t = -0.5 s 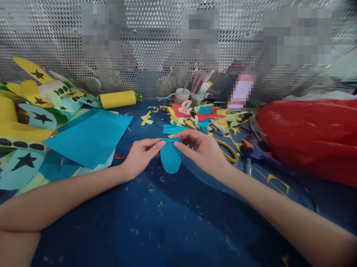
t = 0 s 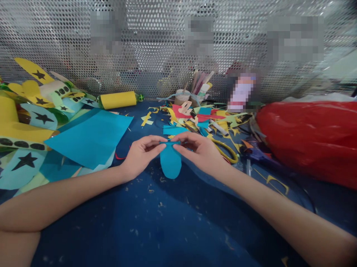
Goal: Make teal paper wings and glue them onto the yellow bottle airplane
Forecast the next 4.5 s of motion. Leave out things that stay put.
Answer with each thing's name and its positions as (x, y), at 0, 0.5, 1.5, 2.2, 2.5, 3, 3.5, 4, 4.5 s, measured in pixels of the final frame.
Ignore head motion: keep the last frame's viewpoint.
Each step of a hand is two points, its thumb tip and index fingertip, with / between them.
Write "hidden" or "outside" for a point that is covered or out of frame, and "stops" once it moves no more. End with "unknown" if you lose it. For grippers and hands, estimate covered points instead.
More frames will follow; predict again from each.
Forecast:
left hand: (167, 146)/(167, 142) (165, 147)/(167, 147) (166, 152)/(172, 154) (164, 146)/(167, 147) (167, 150)/(170, 151) (167, 149)/(167, 144) (165, 145)/(165, 143) (159, 143)/(164, 140) (167, 152)/(169, 149)
right hand: (173, 146)/(171, 143) (174, 149)/(171, 146) (172, 150)/(173, 153) (181, 146)/(171, 140) (173, 150)/(172, 152) (179, 147)/(173, 148) (180, 146)/(173, 146) (180, 145)/(174, 145) (173, 152)/(173, 151)

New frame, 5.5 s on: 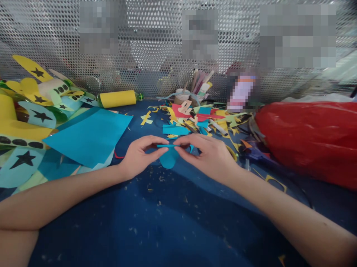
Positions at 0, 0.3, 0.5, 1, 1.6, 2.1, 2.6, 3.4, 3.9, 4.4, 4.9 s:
teal paper wing: (168, 156) (166, 158) (165, 159) (169, 152) (168, 149) (166, 141) (174, 151) (171, 147) (168, 151) (167, 151) (171, 154)
left hand: (167, 150)/(168, 143) (166, 150)/(169, 148) (167, 153)/(171, 151) (164, 146)/(166, 142) (161, 141)/(164, 139) (169, 150)/(169, 148) (168, 150)/(170, 151) (163, 142)/(162, 138) (167, 148)/(166, 143) (165, 144)/(165, 141) (165, 139)/(166, 138)
right hand: (178, 146)/(174, 146) (176, 150)/(173, 149) (174, 152)/(172, 152) (179, 145)/(175, 143) (180, 142)/(173, 139) (179, 154)/(173, 153) (177, 143)/(174, 135) (179, 137)/(179, 139) (175, 146)/(173, 144) (178, 144)/(175, 141) (177, 139)/(177, 141)

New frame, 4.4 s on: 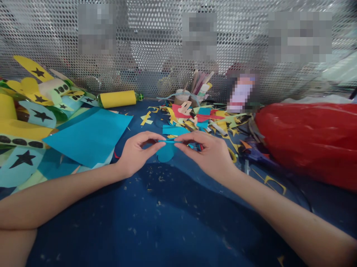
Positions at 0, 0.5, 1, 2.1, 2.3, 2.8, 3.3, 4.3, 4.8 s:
teal paper wing: (166, 151) (170, 154) (144, 133) (143, 130) stops
teal paper wing: (175, 130) (175, 130) (175, 130) (175, 130) (168, 133) (166, 140) (172, 153) (170, 151) (163, 148)
left hand: (165, 144)/(165, 141) (165, 139)/(166, 138) (141, 125)/(142, 118) (167, 153)/(169, 144) (167, 153)/(168, 144) (163, 143)/(160, 130) (165, 141)/(167, 140) (165, 141)/(166, 139) (158, 136)/(159, 135)
right hand: (177, 144)/(175, 142) (176, 139)/(176, 142) (181, 140)/(176, 136) (183, 139)/(179, 141) (178, 144)/(175, 144) (172, 152)/(167, 151) (184, 137)/(175, 132) (182, 146)/(177, 144) (183, 150)/(179, 151)

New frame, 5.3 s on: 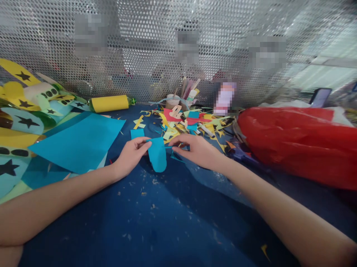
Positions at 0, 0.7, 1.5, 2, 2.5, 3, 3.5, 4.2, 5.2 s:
teal paper wing: (157, 154) (156, 154) (154, 146) stops
dark blue hot glue gun: (241, 154) (239, 151) (183, 138) (170, 155) (168, 156) (167, 156) (169, 154) stops
left hand: (154, 142)/(155, 141) (152, 141)/(153, 140) (150, 139)/(151, 135) (150, 140)/(154, 136) (150, 140)/(154, 137) (150, 140)/(156, 138) (150, 140)/(150, 137) stops
right hand: (175, 147)/(170, 147) (234, 153)/(237, 150) (180, 140)/(180, 147) (163, 159)/(171, 166) unknown

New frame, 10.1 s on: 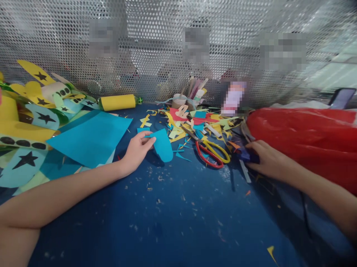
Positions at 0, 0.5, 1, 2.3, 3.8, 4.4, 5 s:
teal paper wing: (162, 145) (163, 150) (166, 155) (169, 162) (168, 165) (168, 166) (168, 163)
thin teal paper strip: (178, 151) (178, 150) (177, 139) (173, 146) (174, 151) (173, 152) (171, 147)
left hand: (156, 137)/(154, 134) (159, 139)/(156, 137) (164, 144)/(163, 140) (168, 149)/(170, 145) (166, 152)/(170, 152) (168, 155)/(171, 156) (165, 149)/(165, 146)
right hand: (247, 162)/(245, 155) (187, 150)/(184, 152) (184, 141)/(182, 142) (178, 148)/(180, 143) (179, 148)/(173, 150) (175, 153)/(174, 155) (180, 144)/(173, 145)

